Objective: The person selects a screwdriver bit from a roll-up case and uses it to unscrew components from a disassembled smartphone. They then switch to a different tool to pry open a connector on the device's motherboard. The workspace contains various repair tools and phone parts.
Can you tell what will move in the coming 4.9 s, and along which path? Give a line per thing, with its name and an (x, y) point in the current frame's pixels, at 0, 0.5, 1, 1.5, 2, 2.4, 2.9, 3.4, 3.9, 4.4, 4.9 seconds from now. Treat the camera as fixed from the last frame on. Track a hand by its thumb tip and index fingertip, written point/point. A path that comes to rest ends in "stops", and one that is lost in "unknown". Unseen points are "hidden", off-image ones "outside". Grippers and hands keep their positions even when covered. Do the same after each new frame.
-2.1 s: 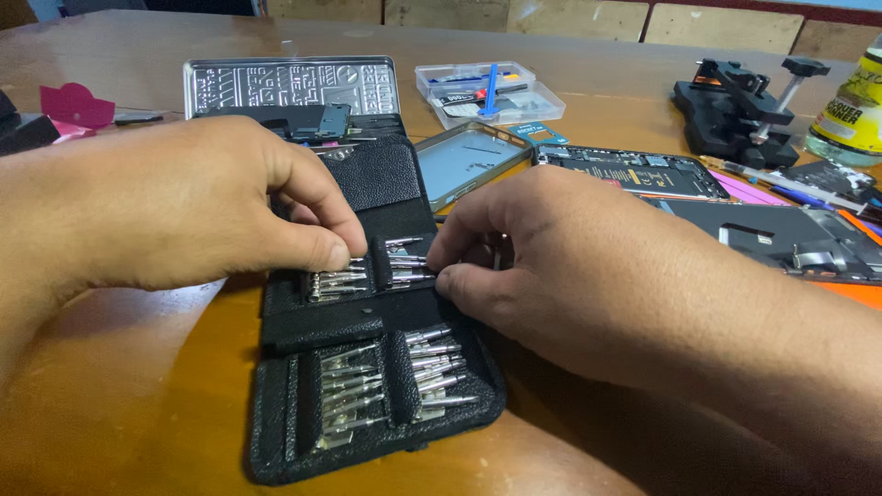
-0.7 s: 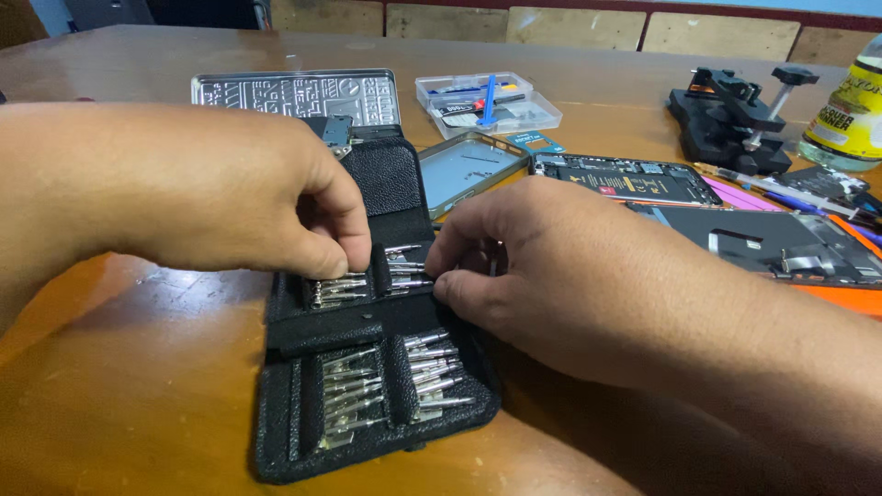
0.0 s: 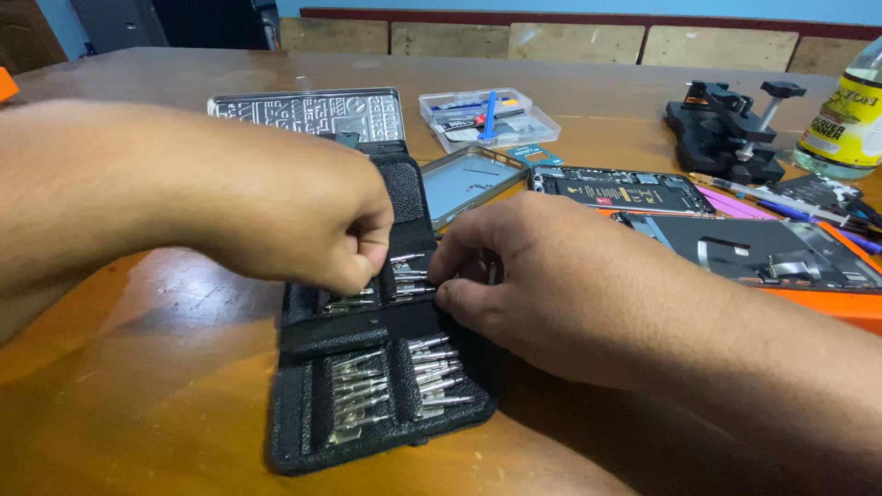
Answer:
black leather screwdriver bit case: (375, 328) (369, 329) (369, 325) (393, 360) stops
small silver screwdriver bit: hidden hidden (318, 267) (437, 164) (627, 177) (658, 149) (640, 174) (664, 227) (651, 249) (640, 256) (640, 253)
left hand: (356, 272)/(339, 273) (345, 256)/(337, 240) (305, 268)/(305, 265) (422, 159)/(420, 135) (642, 256)/(587, 189) (648, 237)/(595, 172) (631, 190)/(607, 207) (673, 280)/(601, 195) (652, 304)/(595, 232) (653, 306)/(599, 248) (639, 299)/(591, 224)
right hand: (436, 301)/(443, 286) (428, 304)/(445, 292) (392, 302)/(388, 285) (463, 195)/(467, 201) (651, 167)/(652, 174) (671, 139)/(661, 148) (664, 156)/(659, 140) (676, 205)/(666, 208) (667, 227)/(658, 228) (650, 244)/(656, 243) (652, 246)/(650, 244)

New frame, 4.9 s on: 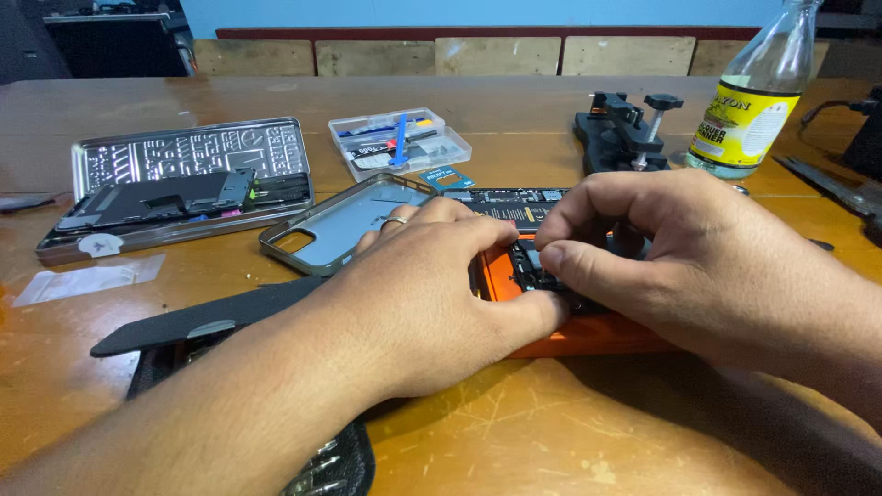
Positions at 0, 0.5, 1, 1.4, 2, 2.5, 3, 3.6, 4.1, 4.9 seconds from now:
black leather screwdriver bit case: (269, 420) (269, 420) (269, 420) (269, 420) (239, 413) (233, 407) (251, 388) (262, 405) (254, 421) (240, 421)
small silver screwdriver bit: (549, 268) (548, 265) (555, 252) (397, 273) hidden hidden hidden hidden (156, 328) (186, 359)
left hand: (548, 319)/(505, 240) (555, 317)/(505, 236) (561, 288)/(517, 213) (346, 193)/(352, 171) (221, 370)/(226, 331) (185, 306)/(194, 290) (186, 269)/(180, 270) (184, 349)/(194, 326) (185, 350)/(175, 338) (162, 358)/(140, 378)
right hand: (559, 261)/(560, 257) (548, 251)/(552, 258) (574, 243)/(567, 241) (429, 250)/(429, 256) (321, 358)/(325, 357) (341, 386)/(318, 375) (349, 366)/(350, 353) (215, 323)/(198, 321) (127, 335)/(143, 305) (182, 361)/(184, 325)

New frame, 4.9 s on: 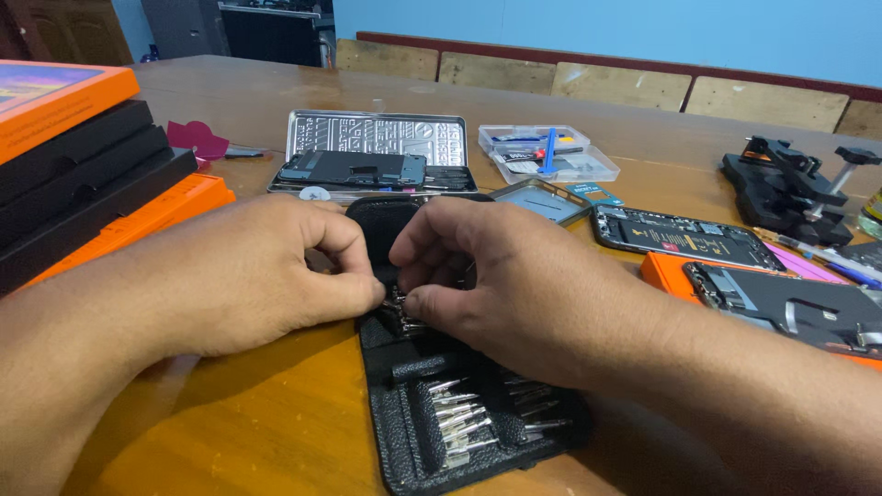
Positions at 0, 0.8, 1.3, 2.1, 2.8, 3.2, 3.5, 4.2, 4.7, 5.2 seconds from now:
black leather screwdriver bit case: (458, 361) (459, 358) (455, 343) (467, 349) stops
left hand: (378, 297)/(352, 311) (416, 274)/(391, 285) (432, 305)/(399, 296) (427, 364)/(410, 280) (430, 362)/(410, 291) (432, 375)/(414, 291) (437, 363)/(412, 294) (426, 378)/(413, 299) (420, 361)/(413, 291) (423, 359)/(416, 293)
right hand: (405, 302)/(399, 274) (414, 280)/(407, 258) (504, 273)/(492, 261) (537, 391)/(522, 372) (540, 367)/(538, 357) (548, 350)/(542, 349) (545, 349)/(531, 341) (550, 371)/(543, 361) (577, 431)/(559, 395) (582, 410)/(575, 399)

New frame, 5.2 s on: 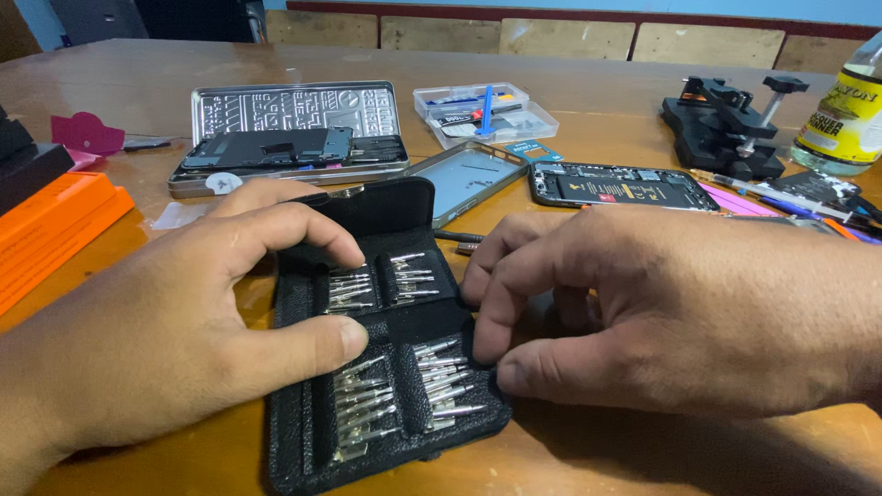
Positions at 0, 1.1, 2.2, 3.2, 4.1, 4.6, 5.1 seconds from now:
black leather screwdriver bit case: (382, 325) (384, 328) (386, 330) (386, 330) (384, 333) (369, 337) (355, 341)
left hand: (347, 346)/(339, 277) (346, 366)/(338, 277) (348, 373)/(346, 285) (342, 348)/(342, 278) (344, 354)/(345, 280) (331, 353)/(342, 283) (320, 347)/(341, 280)
right hand: (502, 380)/(502, 369) (469, 401)/(459, 401) (448, 429)/(431, 434) (461, 396)/(455, 399) (429, 384)/(402, 377) (356, 391)/(373, 379) (313, 380)/(333, 379)

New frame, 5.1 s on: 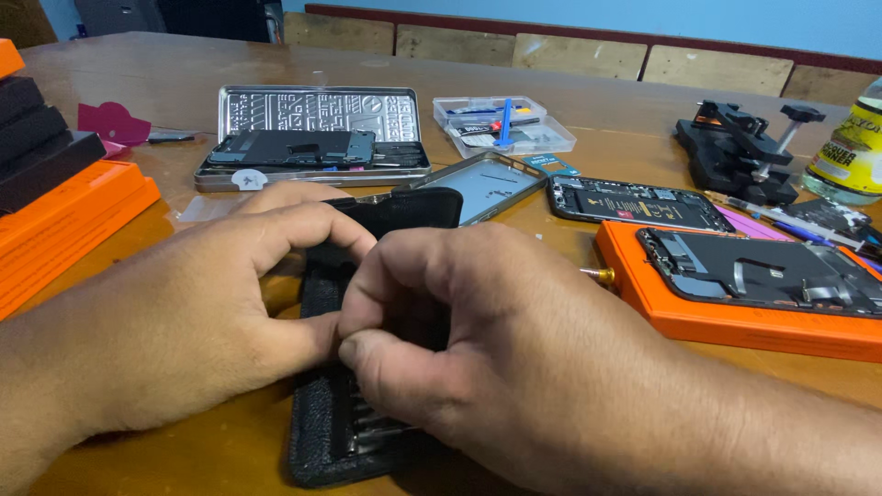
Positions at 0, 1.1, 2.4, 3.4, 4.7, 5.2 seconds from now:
black leather screwdriver bit case: (372, 338) (396, 357) (372, 317) stops
small silver screwdriver bit: hidden hidden hidden (596, 105) hidden (681, 194)
copper screwdriver handle with gold cap: (586, 274) hidden hidden (677, 150) (734, 144) (776, 110)
left hand: (342, 341)/(364, 276) (358, 364)/(333, 329) (338, 287)/(323, 281) (576, 103)/(580, 106) (647, 154)/(645, 171) (693, 220)/(665, 219)
right hand: (348, 368)/(365, 370) (375, 315)/(403, 342) (401, 346)/(396, 331) (712, 178)/(683, 153) (803, 67)/(733, 107) (831, 68)/(781, 74)

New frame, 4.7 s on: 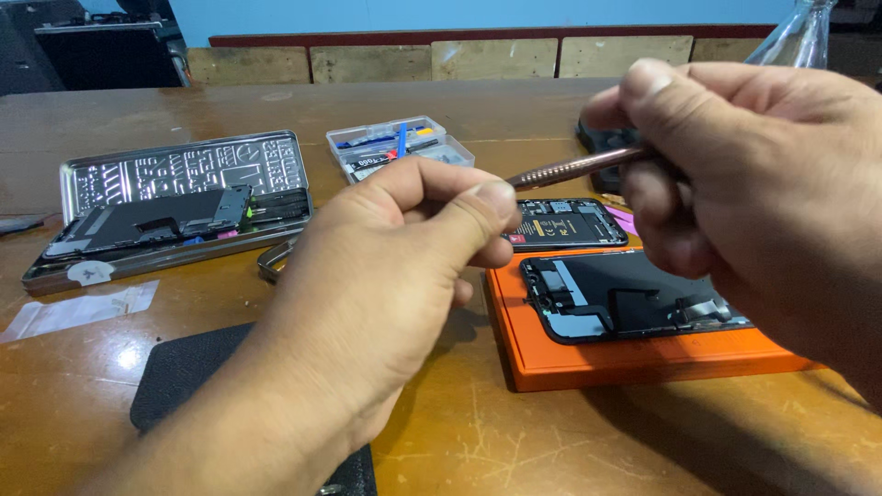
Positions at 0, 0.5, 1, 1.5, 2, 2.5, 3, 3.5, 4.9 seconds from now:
small silver screwdriver bit: hidden (551, 225) (570, 289) (567, 296) stops
copper screwdriver handle with gold cap: (599, 163) (627, 128) (620, 191) (611, 199) (603, 203) (596, 203) (591, 207) (603, 206) (602, 204)
left hand: (505, 192)/(512, 205) (562, 256)/(546, 248) (570, 332)/(504, 254) (575, 331)/(507, 246) (576, 331)/(507, 246) (575, 340)/(511, 256) (573, 339)/(507, 261) (582, 337)/(505, 253) (577, 344)/(509, 259)
right hand: (641, 84)/(592, 125) (662, 86)/(621, 94) (624, 173)/(619, 151) (612, 183)/(606, 163) (588, 203)/(592, 119) (593, 185)/(602, 175) (598, 187)/(580, 121) (604, 174)/(597, 116) (640, 191)/(606, 110)

